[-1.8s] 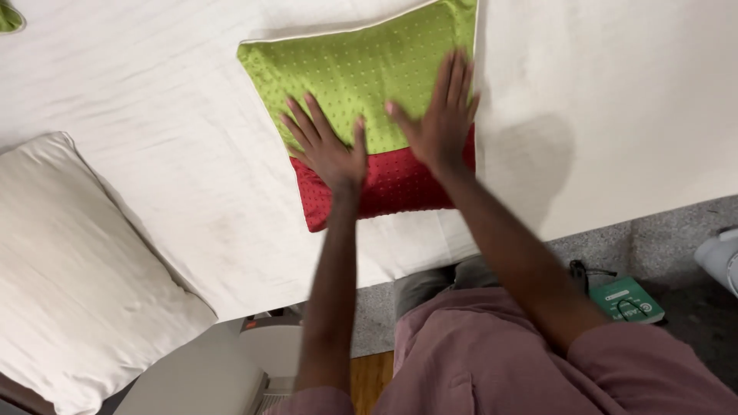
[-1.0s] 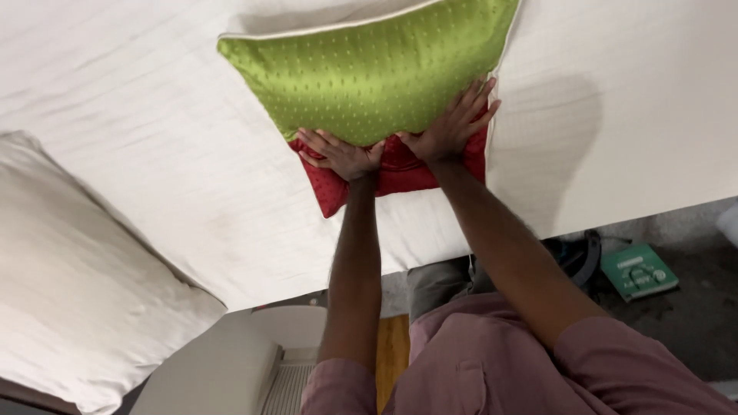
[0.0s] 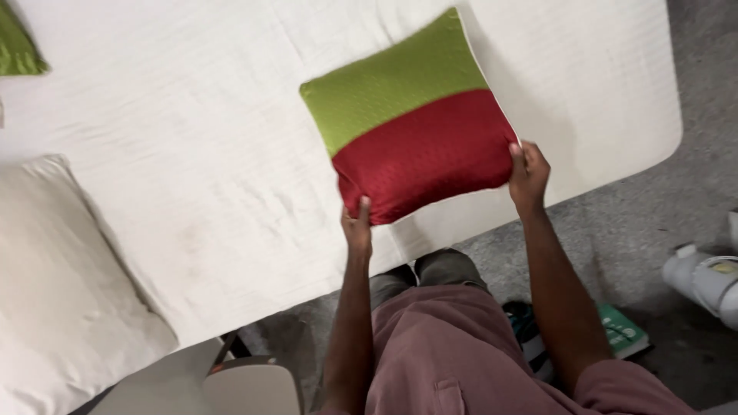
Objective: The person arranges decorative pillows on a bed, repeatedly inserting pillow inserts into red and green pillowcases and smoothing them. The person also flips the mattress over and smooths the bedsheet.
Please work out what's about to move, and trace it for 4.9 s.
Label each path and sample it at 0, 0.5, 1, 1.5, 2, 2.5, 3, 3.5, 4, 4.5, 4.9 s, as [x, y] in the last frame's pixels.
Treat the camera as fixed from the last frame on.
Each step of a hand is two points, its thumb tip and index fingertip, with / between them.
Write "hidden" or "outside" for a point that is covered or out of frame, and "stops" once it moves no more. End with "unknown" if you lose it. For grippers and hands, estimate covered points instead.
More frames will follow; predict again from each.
green and red cushion: [409, 124] [430, 114] [427, 113] [423, 106] [440, 32] stops
green and red cushion: [16, 46] [16, 46] [16, 46] [16, 46] [16, 46] [16, 46] [40, 21] [117, 137] [272, 143] [270, 141] [266, 143]
left hand: [365, 195]/[356, 188] [439, 126]/[410, 104] [429, 101]/[413, 77] [411, 105]/[397, 78] [271, 162]/[256, 148] outside outside outside [93, 233]/[94, 212] [109, 227]/[105, 218] [99, 244]/[95, 239]
right hand: [512, 142]/[505, 149] [438, 108]/[462, 66] [426, 99]/[450, 54] [426, 86]/[433, 54] [254, 141]/[241, 114] outside [77, 139]/[78, 117] [157, 172]/[153, 149] [128, 219]/[102, 206] [122, 225]/[114, 223] [121, 226]/[144, 201]

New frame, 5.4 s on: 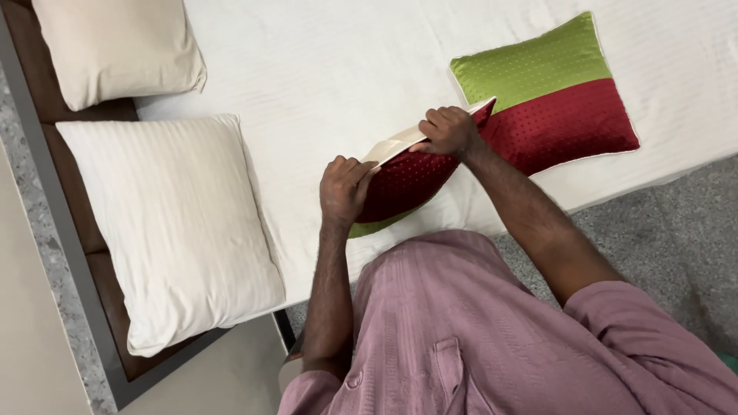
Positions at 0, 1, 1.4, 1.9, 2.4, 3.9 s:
green and red cushion: [409, 173] [413, 184] [407, 184] [410, 170] [416, 164] [408, 189]
left hand: [374, 169]/[373, 164] [415, 163]/[415, 158] [409, 167]/[408, 153] [375, 131]/[383, 124] [321, 150]/[345, 172] [390, 178]/[385, 177]
right hand: [411, 150]/[432, 130] [433, 153]/[460, 132] [434, 136]/[468, 128] [389, 126]/[406, 122] [373, 156]/[395, 152] [407, 123]/[429, 114]

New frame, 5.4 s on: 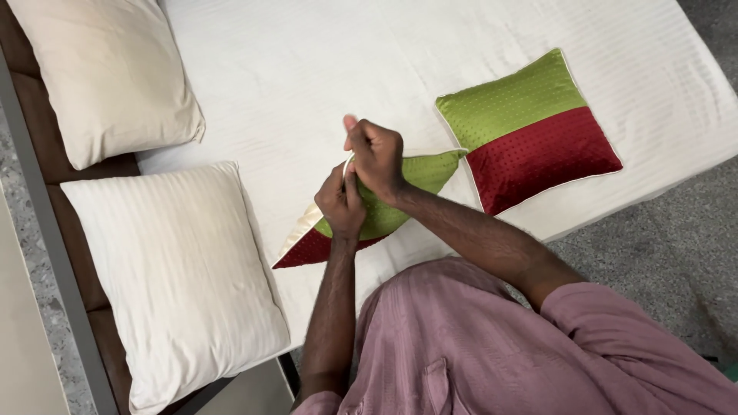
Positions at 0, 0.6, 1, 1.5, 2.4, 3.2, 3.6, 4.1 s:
green and red cushion: [375, 207] [366, 198] [351, 201] [341, 206] [351, 199] [369, 180] [365, 184] [357, 209]
left hand: [347, 165]/[358, 160] [318, 185]/[329, 185] [303, 204]/[310, 201] [320, 191]/[295, 175] [357, 189]/[350, 194] [338, 181]/[333, 163] [303, 195]/[323, 199] [299, 206]/[297, 200]
right hand: [348, 124]/[349, 153] [344, 180]/[357, 167] [348, 185]/[359, 168] [346, 169]/[348, 169] [369, 149]/[391, 142] [318, 168]/[343, 162] [306, 202]/[323, 179] [371, 182]/[389, 166]

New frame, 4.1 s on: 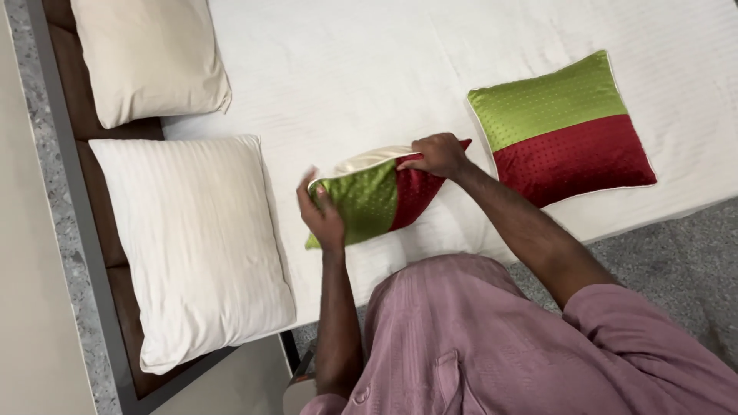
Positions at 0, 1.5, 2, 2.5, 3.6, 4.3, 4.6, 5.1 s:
green and red cushion: [383, 194] [404, 180] [408, 205] [407, 192] [419, 198] [448, 201] [453, 188] [458, 196]
left hand: [327, 182]/[325, 176] [384, 208]/[363, 200] [423, 237]/[402, 214] [392, 234]/[385, 216] [444, 231]/[438, 211] [485, 226]/[492, 205] [492, 217]/[496, 192] [492, 184]/[482, 163]
right hand: [401, 168]/[421, 155] [417, 211]/[424, 183] [460, 213]/[475, 210] [390, 232]/[380, 217] [441, 228]/[438, 209] [486, 221]/[490, 201] [490, 215]/[492, 193] [497, 182]/[497, 166]

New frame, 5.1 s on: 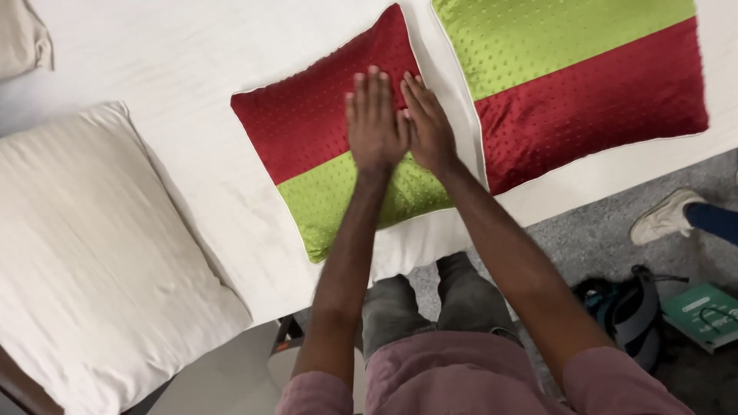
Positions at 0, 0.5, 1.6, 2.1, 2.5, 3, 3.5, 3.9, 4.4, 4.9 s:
green and red cushion: [352, 141] [330, 145] [343, 161] [319, 148] [313, 143] [340, 160] [346, 163] [330, 166] [344, 171] [364, 190]
left hand: [401, 109]/[382, 76] [373, 112]/[361, 79] [357, 97]/[329, 64] [351, 91]/[323, 56] [341, 82]/[315, 53] [300, 121]/[271, 104] [300, 136]/[263, 123] [294, 142]/[263, 124] [297, 161]/[265, 144] [342, 240]/[323, 219]
right hand: [403, 111]/[401, 82] [373, 112]/[378, 79] [353, 85]/[369, 45] [347, 85]/[363, 45] [337, 73]/[350, 34] [313, 106]/[329, 60] [283, 136]/[272, 108] [274, 137]/[263, 110] [287, 156]/[271, 127] [337, 239]/[328, 213]

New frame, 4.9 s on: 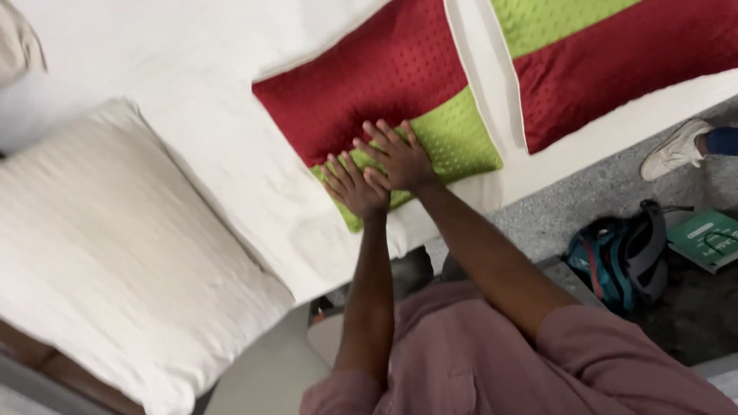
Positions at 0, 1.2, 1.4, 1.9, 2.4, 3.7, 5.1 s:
green and red cushion: [383, 113] [436, 66] [447, 75] [440, 76] [448, 27] outside outside
left hand: [366, 170]/[345, 151] [466, 143]/[441, 113] [489, 129]/[479, 92] [481, 115]/[468, 81] [460, 27]/outside outside outside
right hand: [363, 167]/[352, 139] [468, 133]/[499, 84] [490, 124]/[515, 81] [489, 115]/[515, 70] [459, 54]/outside outside outside

